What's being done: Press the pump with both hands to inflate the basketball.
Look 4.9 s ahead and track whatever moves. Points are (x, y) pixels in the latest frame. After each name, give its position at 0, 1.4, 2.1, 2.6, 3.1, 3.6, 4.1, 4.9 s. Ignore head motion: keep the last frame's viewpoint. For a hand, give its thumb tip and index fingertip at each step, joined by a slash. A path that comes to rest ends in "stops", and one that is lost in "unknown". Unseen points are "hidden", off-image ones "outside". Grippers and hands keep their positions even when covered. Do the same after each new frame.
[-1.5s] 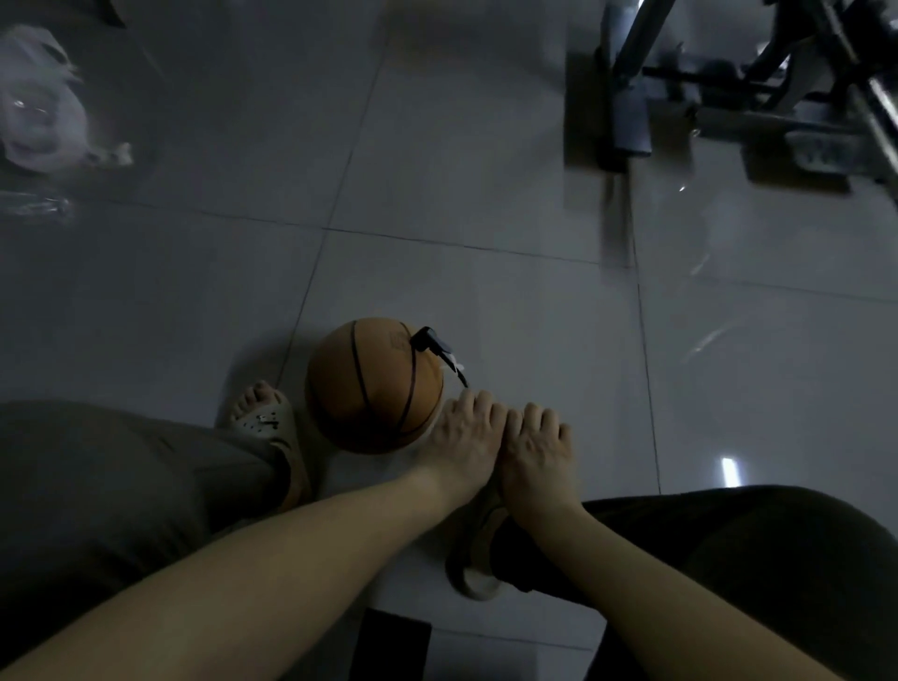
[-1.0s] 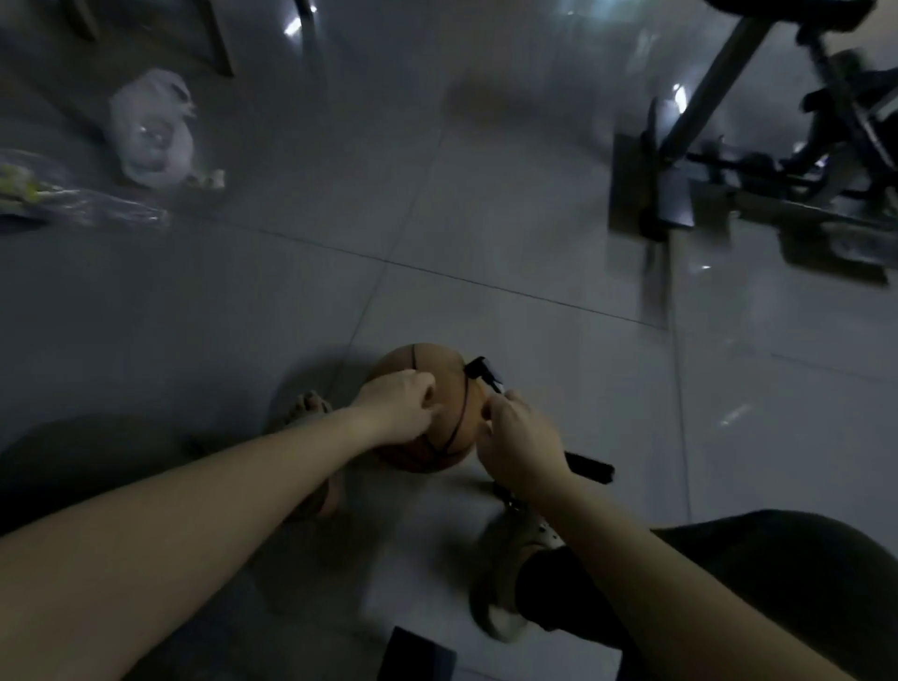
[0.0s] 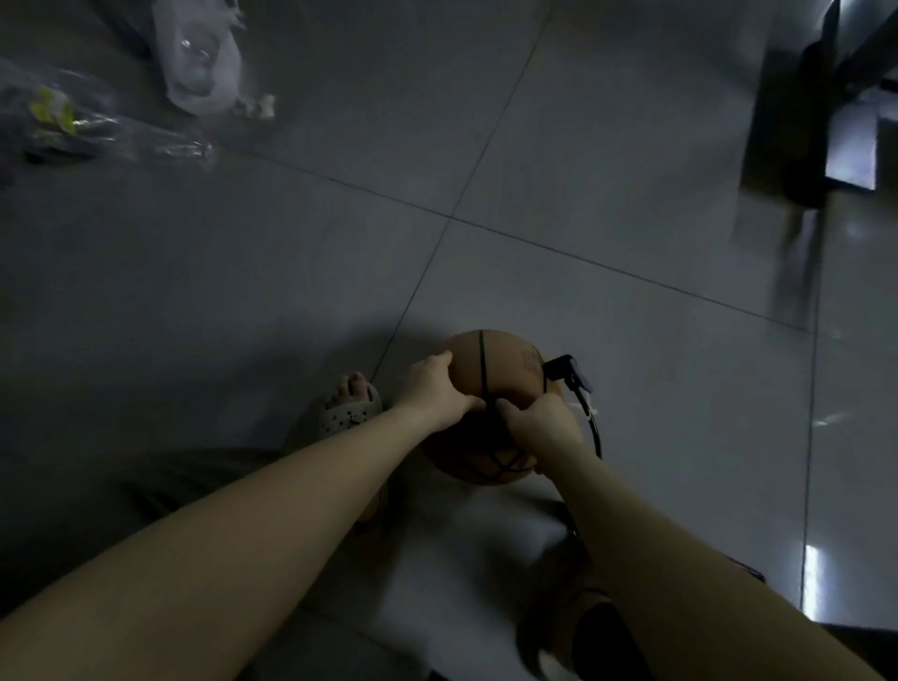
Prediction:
orange basketball: (488, 407) (507, 406) stops
black air pump with hose: (589, 438) (654, 532) (747, 571) (638, 554) (643, 555) (690, 570) (638, 551) (697, 536)
left hand: (484, 400)/(443, 346) (655, 535)/(641, 480) (830, 610)/(813, 558) (653, 544)/(663, 533) (662, 544)/(664, 522) (741, 619)/(699, 578) (632, 555)/(643, 529) (729, 536)/(731, 514)
right hand: (500, 402)/(523, 425) (737, 536)/(731, 506) (866, 626)/(859, 601) (668, 577)/(688, 559) (679, 576)/(684, 543) (767, 612)/(755, 600) (663, 567)/(673, 552) (774, 563)/(785, 549)

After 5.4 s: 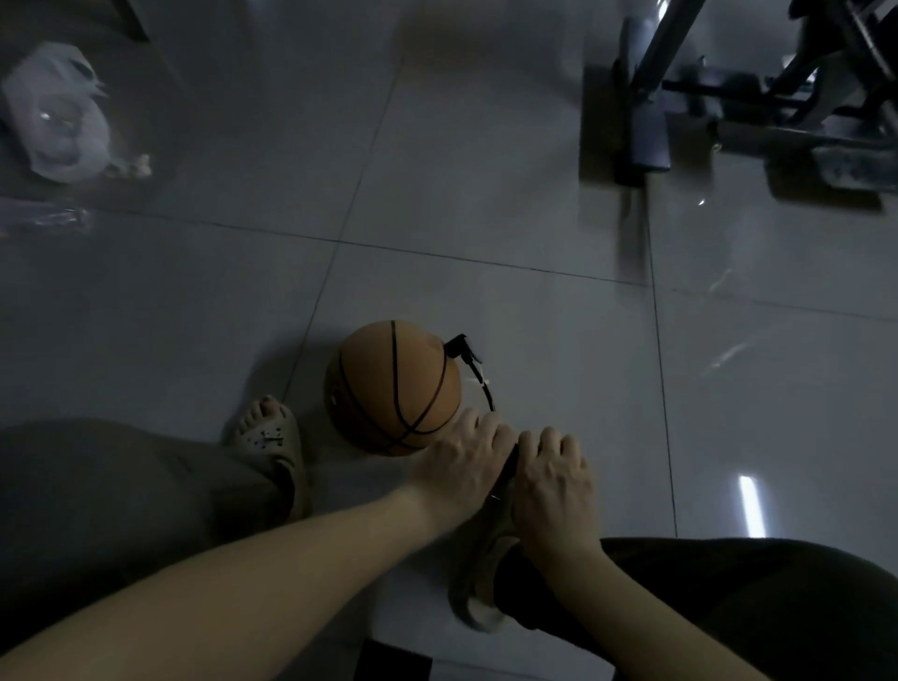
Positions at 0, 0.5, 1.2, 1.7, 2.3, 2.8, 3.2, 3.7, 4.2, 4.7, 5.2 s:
black air pump with hose: (507, 475) (507, 465) (511, 477) (505, 486) (513, 465) (501, 466) (513, 460) (522, 463) (506, 478) (514, 429) (511, 476)
left hand: (495, 463)/(498, 446) (496, 435)/(504, 424) (503, 459)/(502, 454) (496, 473)/(499, 451) (506, 447)/(501, 435) (490, 451)/(492, 442) (506, 434)/(508, 413) (512, 454)/(510, 439) (492, 476)/(495, 460) (513, 385)/(509, 369) (502, 470)/(502, 456)
right hand: (527, 472)/(527, 466) (516, 455)/(523, 448) (517, 475)/(525, 462) (519, 473)/(519, 458) (526, 461)/(536, 452) (519, 462)/(521, 452) (529, 440)/(530, 433) (538, 460)/(541, 457) (519, 473)/(521, 465) (532, 394)/(547, 391) (522, 478)/(525, 465)

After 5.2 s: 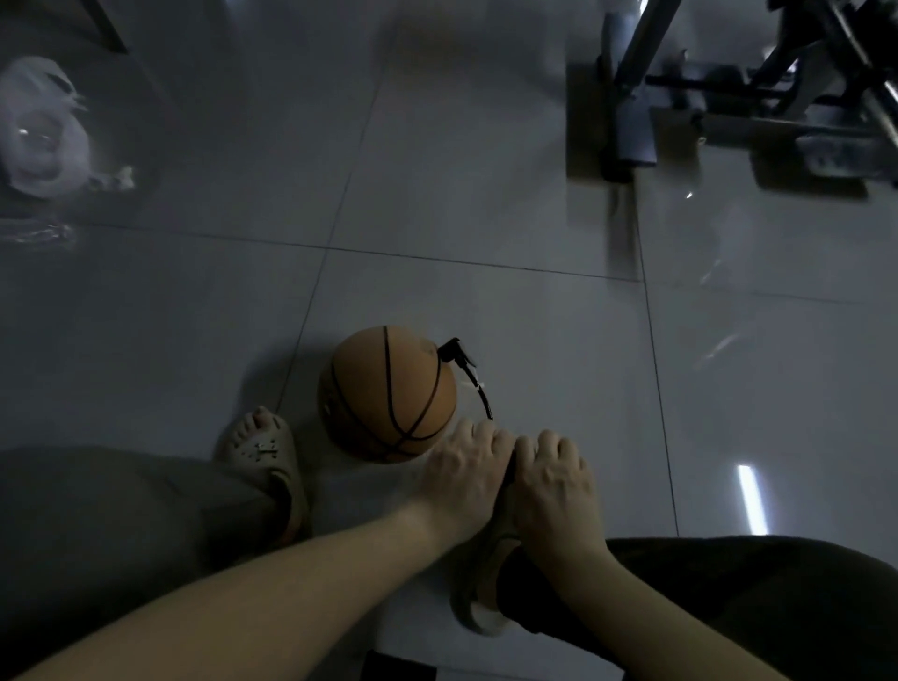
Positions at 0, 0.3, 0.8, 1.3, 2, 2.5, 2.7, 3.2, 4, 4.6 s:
black air pump with hose: (508, 480) (502, 482) (506, 471) (485, 494) (509, 467) (504, 481) (502, 473) (499, 484) stops
left hand: (498, 475)/(497, 461) (492, 473)/(495, 459) (496, 451)/(498, 433) (473, 478)/(477, 473) (498, 432)/(500, 422) (496, 464)/(491, 454) (497, 454)/(495, 441) (496, 456)/(493, 451) (498, 445)/(505, 427) (492, 459)/(496, 441)
right hand: (519, 482)/(522, 468) (511, 473)/(516, 464) (526, 463)/(529, 449) (502, 486)/(501, 480) (530, 464)/(526, 445) (521, 478)/(523, 458) (517, 471)/(522, 451) (513, 475)/(520, 460) (519, 460)/(520, 457) (523, 473)/(525, 452)

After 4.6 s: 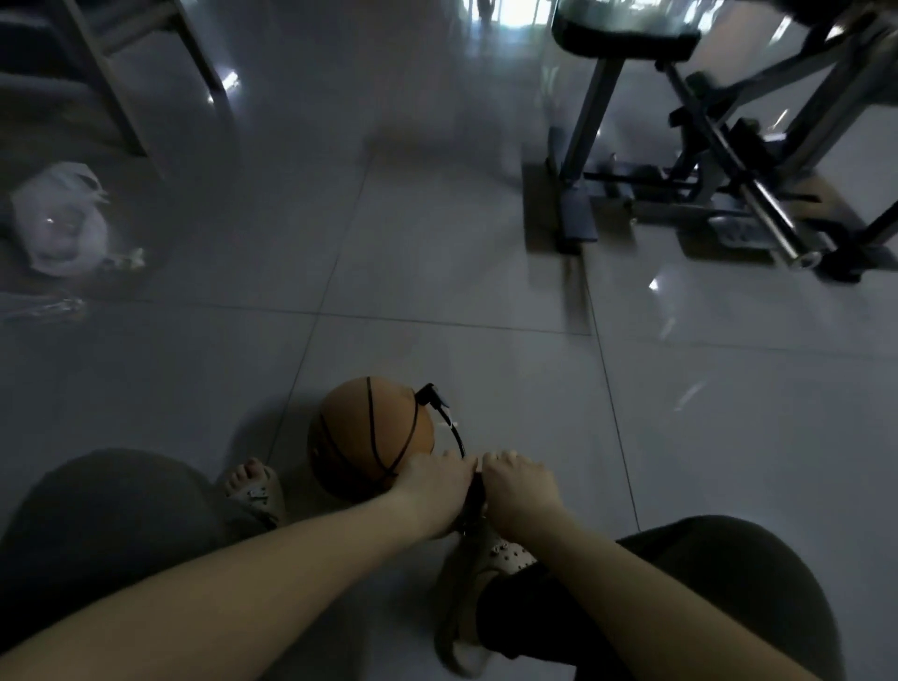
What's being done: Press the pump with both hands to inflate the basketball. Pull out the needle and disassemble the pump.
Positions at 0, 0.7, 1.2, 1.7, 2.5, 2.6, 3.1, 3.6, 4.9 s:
black air pump with hose: (474, 498) (473, 504) (471, 494) (475, 482) (473, 492) (474, 490) (487, 483) (479, 502) (465, 493)
left hand: (464, 476)/(467, 461) (464, 485)/(466, 472) (461, 462)/(466, 450) (462, 453)/(464, 445) (466, 456)/(471, 447) (466, 449)/(476, 436) (473, 460)/(475, 456) (464, 485)/(468, 476) (379, 426)/(343, 383)
right hand: (489, 484)/(491, 467) (486, 512)/(490, 490) (482, 484)/(487, 463) (482, 458)/(489, 457) (484, 471)/(487, 462) (483, 475)/(487, 458) (499, 475)/(498, 473) (484, 485)/(486, 479) (383, 418)/(398, 400)

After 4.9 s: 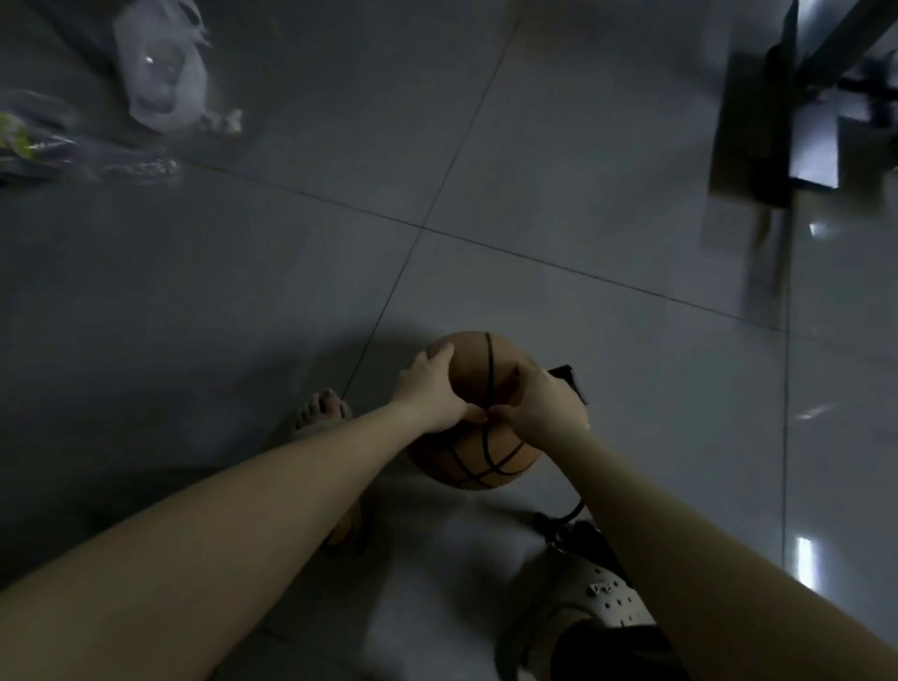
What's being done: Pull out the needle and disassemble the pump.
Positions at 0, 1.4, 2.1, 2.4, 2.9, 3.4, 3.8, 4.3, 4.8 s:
black air pump with hose: (589, 541) (625, 568) stops
left hand: (486, 413)/(446, 339) (539, 415)/(519, 356) (528, 416)/(515, 351) (530, 414)/(516, 351) (537, 422)/(527, 361) (553, 405)/(541, 377) (549, 405)/(539, 373) stops
right hand: (494, 403)/(515, 381) (540, 382)/(545, 380) (534, 370)/(538, 380) (536, 371)/(542, 379) (544, 379)/(547, 384) (549, 387)/(550, 392) (544, 382)/(545, 390) stops

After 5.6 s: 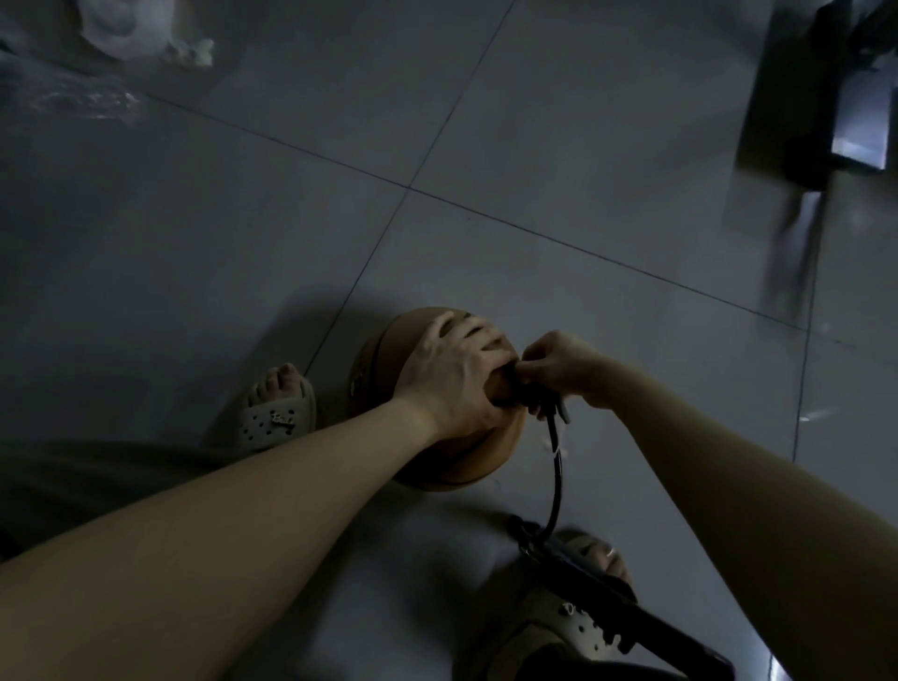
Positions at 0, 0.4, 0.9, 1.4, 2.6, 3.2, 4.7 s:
orange basketball: (436, 399) (435, 400) (434, 401) (432, 401) (427, 400) (409, 429) (409, 429)
left hand: (522, 401)/(515, 356) (522, 404)/(516, 359) (516, 407)/(512, 359) (509, 408)/(509, 357) (502, 383)/(489, 332) (574, 439)/(549, 405) (564, 434)/(551, 431)
right hand: (515, 370)/(521, 384) (512, 369)/(519, 385) (507, 369)/(516, 388) (508, 375)/(514, 391) (556, 374)/(550, 379) (556, 441)/(554, 420) (566, 452)/(588, 465)

